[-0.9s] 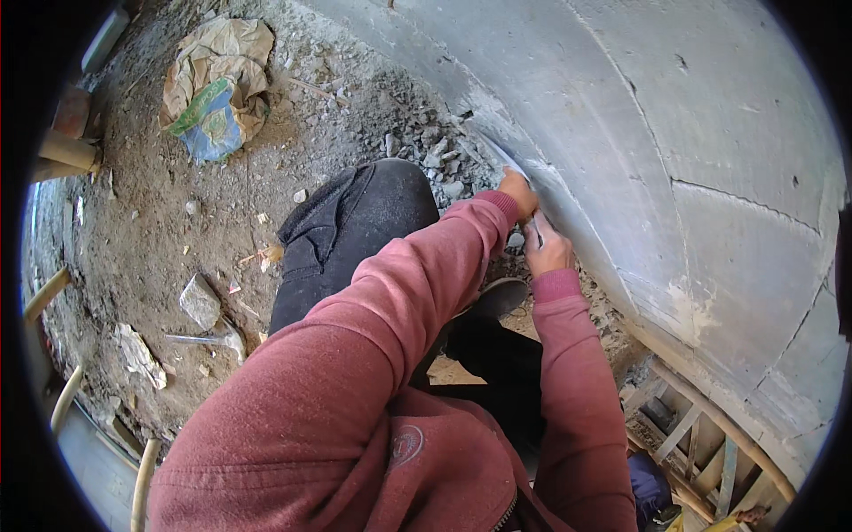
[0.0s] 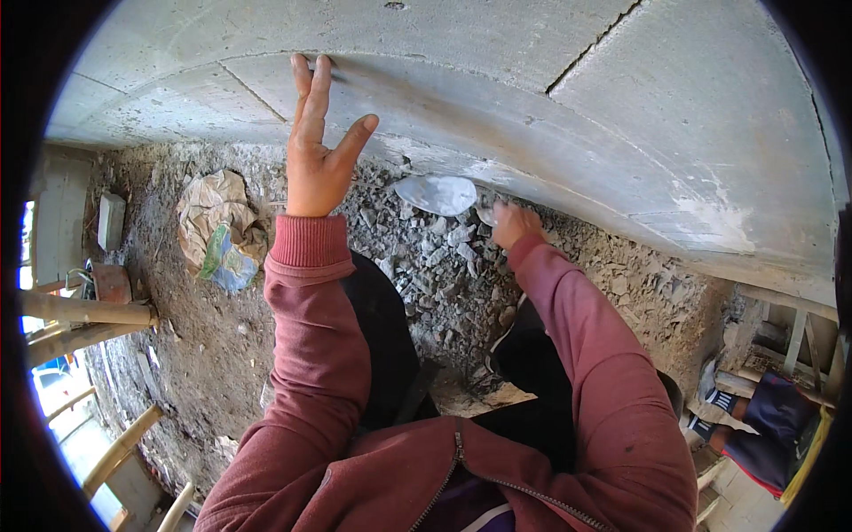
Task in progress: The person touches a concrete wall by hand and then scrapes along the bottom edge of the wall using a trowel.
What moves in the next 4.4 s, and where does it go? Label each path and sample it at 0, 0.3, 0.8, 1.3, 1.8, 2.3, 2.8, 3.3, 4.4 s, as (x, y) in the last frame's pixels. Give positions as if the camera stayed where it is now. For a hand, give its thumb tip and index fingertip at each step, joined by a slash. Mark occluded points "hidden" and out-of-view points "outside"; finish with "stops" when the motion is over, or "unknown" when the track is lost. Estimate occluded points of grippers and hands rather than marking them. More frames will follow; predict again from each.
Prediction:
metal trowel: (446, 197) (447, 194) (416, 223) (451, 193) (443, 187) (425, 250) (415, 217) (421, 201) (541, 210)
right hand: (486, 232)/(487, 222) (486, 233)/(487, 225) (484, 230)/(484, 223) (490, 225)/(496, 222) (478, 234)/(479, 225) (479, 229)/(481, 222) (473, 223)/(478, 221) (475, 225)/(479, 217) (563, 258)/(572, 245)

